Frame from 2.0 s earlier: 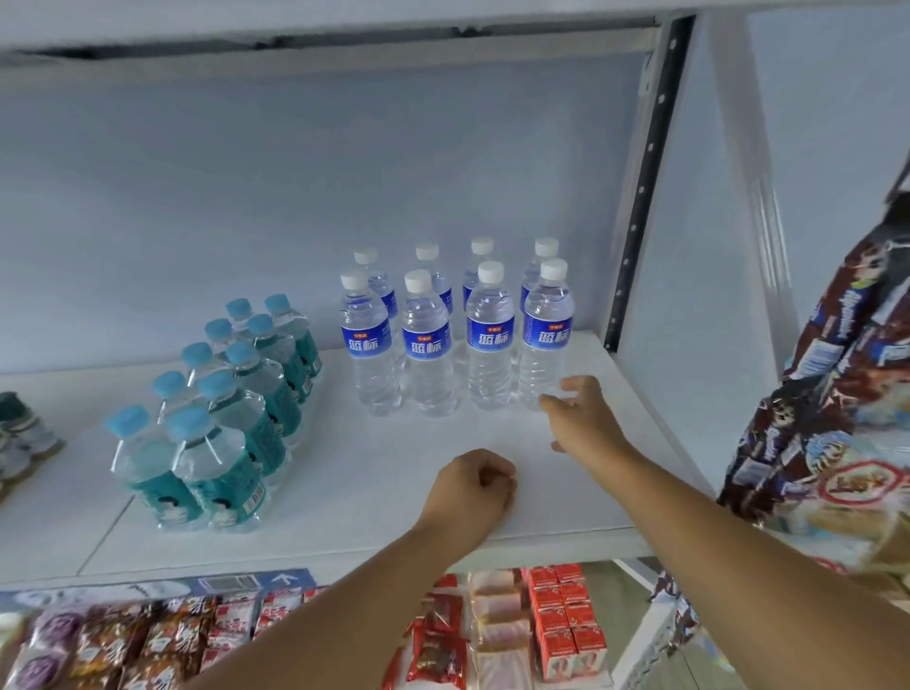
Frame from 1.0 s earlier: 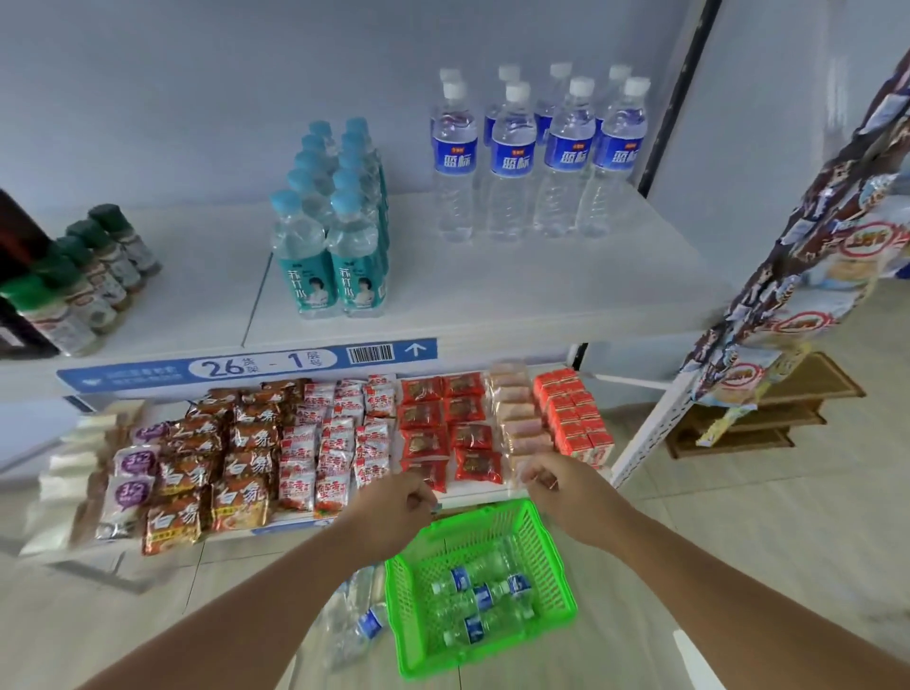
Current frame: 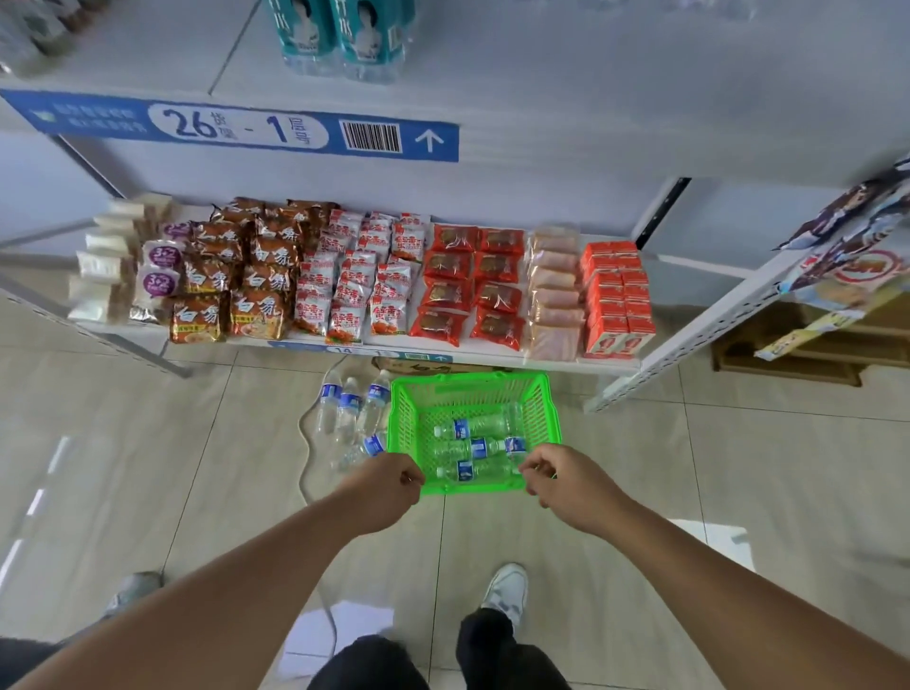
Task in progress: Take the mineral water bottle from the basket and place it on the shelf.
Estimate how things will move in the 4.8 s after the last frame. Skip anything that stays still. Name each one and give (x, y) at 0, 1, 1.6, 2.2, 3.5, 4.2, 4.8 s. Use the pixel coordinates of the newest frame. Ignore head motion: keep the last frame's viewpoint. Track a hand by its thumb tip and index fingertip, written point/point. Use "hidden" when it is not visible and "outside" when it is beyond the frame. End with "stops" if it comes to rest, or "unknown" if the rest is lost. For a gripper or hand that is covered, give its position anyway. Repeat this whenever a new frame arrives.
clear water bottle with blue label: (478, 469) (478, 469) (478, 469) (473, 471) (459, 433) (467, 414) (466, 370)
left hand: (412, 490)/(422, 492) (416, 462)/(422, 464) (437, 472)/(431, 479) (447, 474)/(444, 472) (463, 397)/(452, 407) (468, 445)/(456, 429) (468, 412)/(460, 400)
right hand: (525, 473)/(522, 478) (469, 448)/(469, 453) (483, 452)/(485, 460) (461, 439)/(462, 445) (449, 426)/(457, 416) (467, 394)/(468, 393) (471, 344)/(462, 349)

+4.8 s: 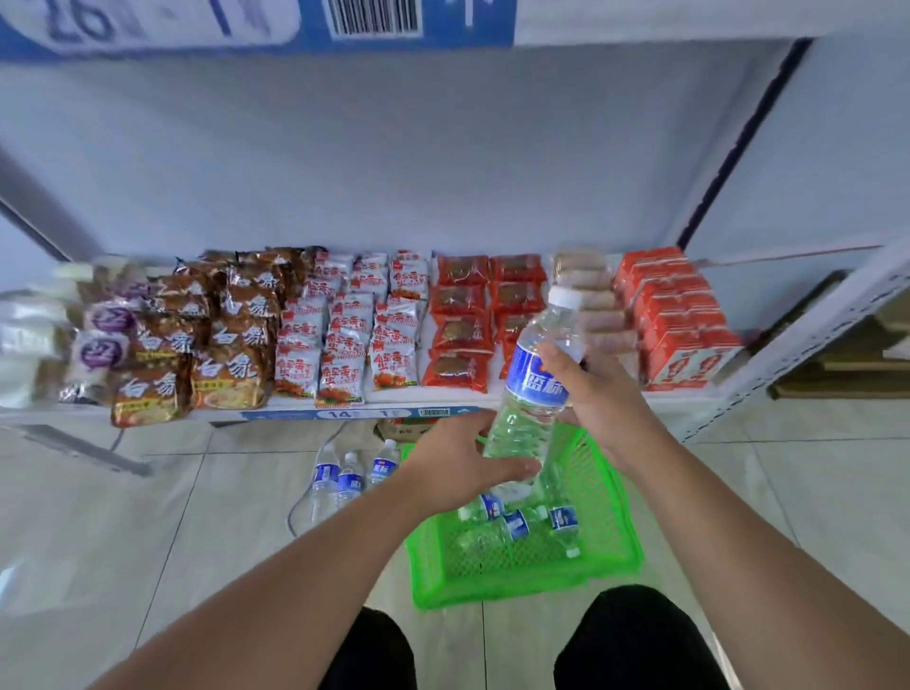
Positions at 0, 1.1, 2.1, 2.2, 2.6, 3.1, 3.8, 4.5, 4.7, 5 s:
clear water bottle with blue label: (533, 391) hidden outside outside outside outside outside hidden hidden hidden
left hand: (536, 467)/(517, 450) outside outside outside outside outside (509, 304)/(500, 302) (483, 444)/(483, 436) (484, 512)/(482, 503) (483, 553)/(474, 541)

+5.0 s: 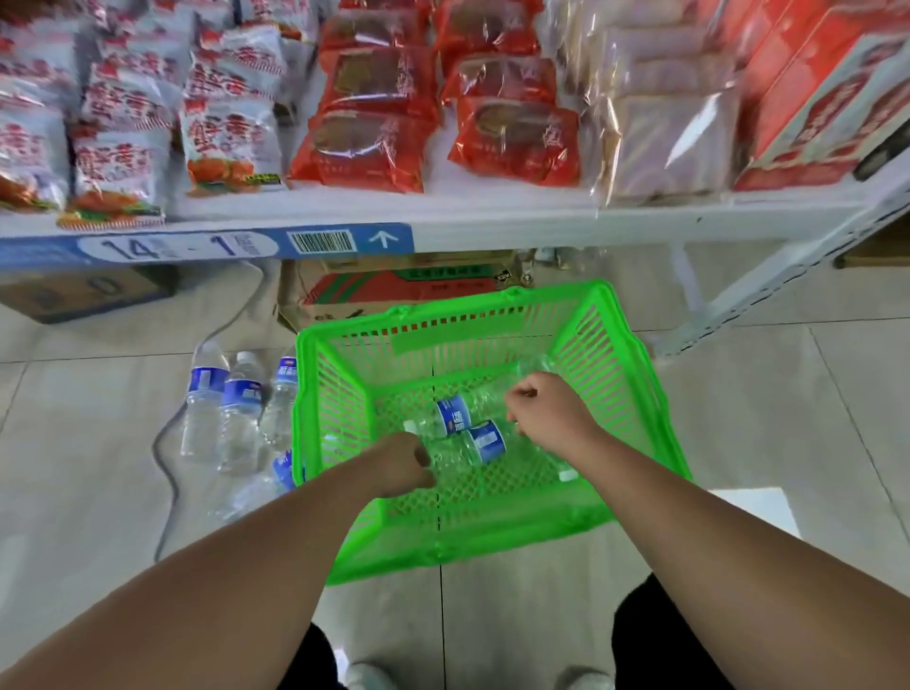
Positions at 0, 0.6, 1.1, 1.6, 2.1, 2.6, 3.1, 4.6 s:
clear water bottle with blue label: (466, 448) (477, 445) (493, 466) (506, 488) (503, 489) (531, 395) (682, 268) hidden
left hand: (436, 482)/(425, 464) (459, 471)/(430, 437) (473, 490)/(443, 455) (487, 506)/(453, 463) (479, 489)/(452, 491) (495, 423)/(486, 431) (594, 362)/(584, 336) unknown
right hand: (507, 394)/(505, 402) (510, 402)/(517, 413) (520, 392)/(523, 405) (523, 394)/(525, 408) (533, 386)/(539, 402) (547, 330)/(529, 344) (611, 170)/(595, 225) unknown

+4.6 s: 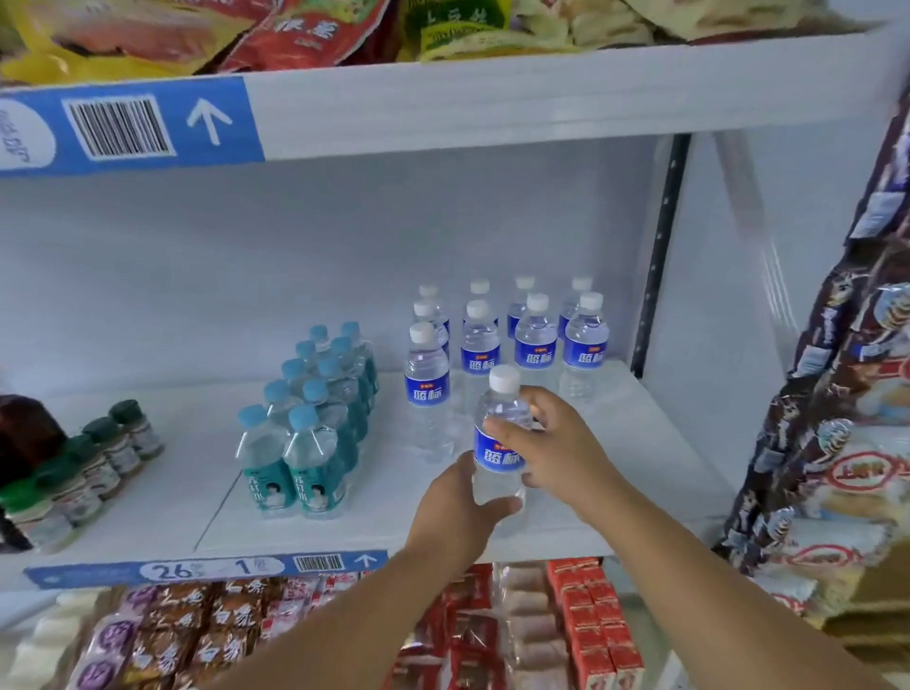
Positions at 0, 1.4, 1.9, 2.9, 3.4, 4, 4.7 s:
clear water bottle with blue label: (500, 448) (474, 390) (482, 392) stops
left hand: (522, 493)/(493, 448) (487, 449)/(464, 427) (454, 590)/(463, 592) outside outside outside outside
right hand: (486, 417)/(503, 390) (500, 383)/(506, 390) (497, 549)/(492, 556) outside outside outside outside

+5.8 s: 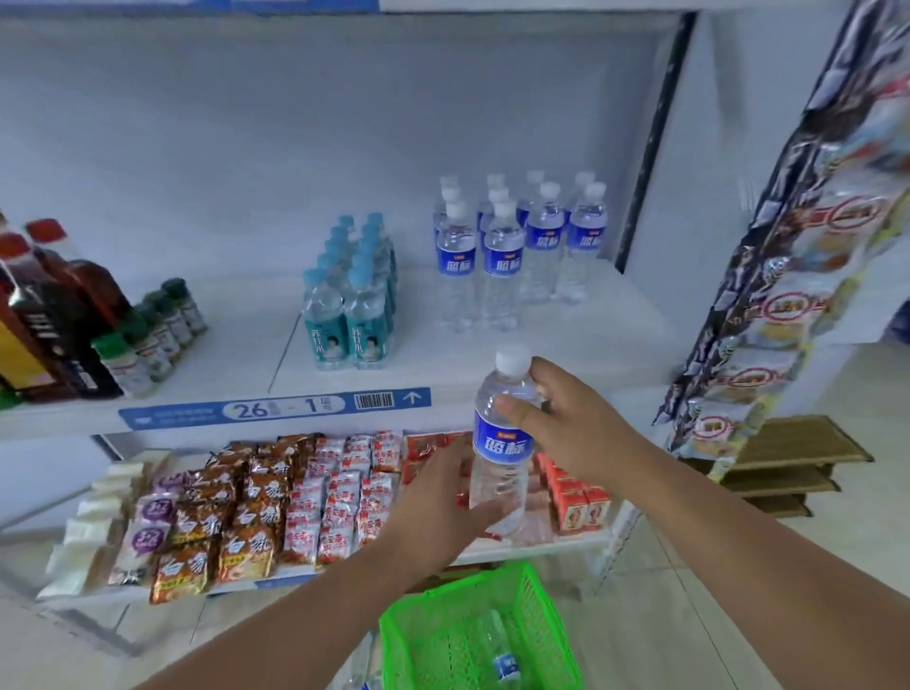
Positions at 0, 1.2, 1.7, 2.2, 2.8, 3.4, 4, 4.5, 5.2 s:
clear water bottle with blue label: (503, 444) (553, 259) (558, 257) (553, 264) stops
left hand: (514, 499)/(491, 448) (571, 293)/(541, 275) (565, 314)/(541, 308) (520, 372)/(520, 380) (482, 517)/(481, 528) (493, 608)/(492, 617) outside/(520, 679) (533, 686)/(526, 672) (488, 633)/(492, 631)
right hand: (497, 394)/(495, 370) (563, 219)/(560, 210) (574, 229)/(578, 228) (571, 336)/(568, 340) (548, 494)/(547, 501) (535, 593)/(534, 596) (518, 615)/(518, 623) (523, 618)/(522, 621) (505, 629)/(500, 613)

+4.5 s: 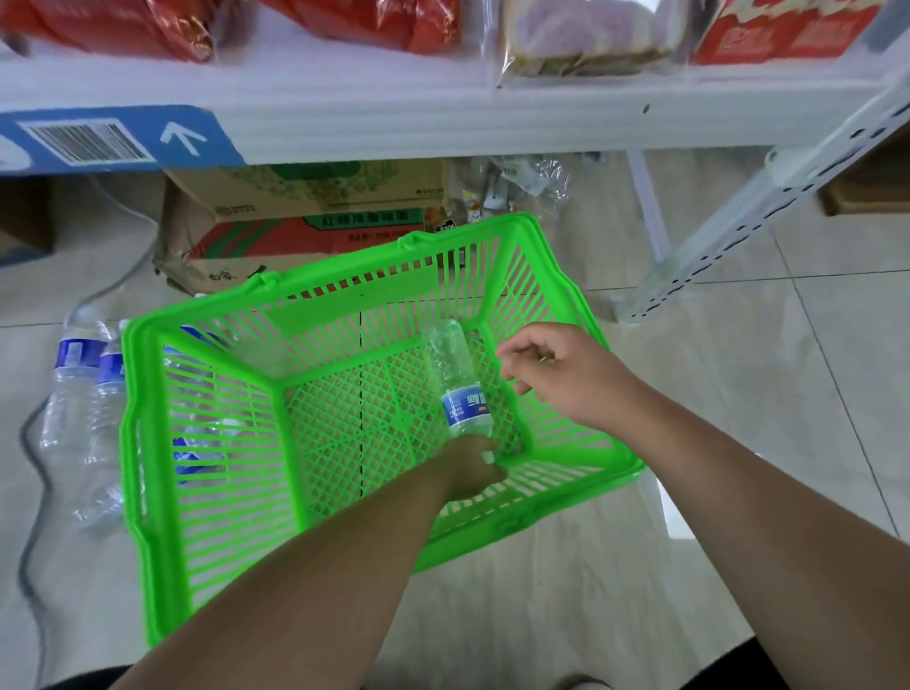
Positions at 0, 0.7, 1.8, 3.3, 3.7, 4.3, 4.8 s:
clear water bottle with blue label: (459, 391) (430, 396) hidden hidden hidden hidden hidden
left hand: (507, 469)/(494, 442) (404, 386)/(415, 380) (491, 293)/(470, 72) unknown
right hand: (501, 354)/(497, 360) (451, 377)/(440, 342) unknown

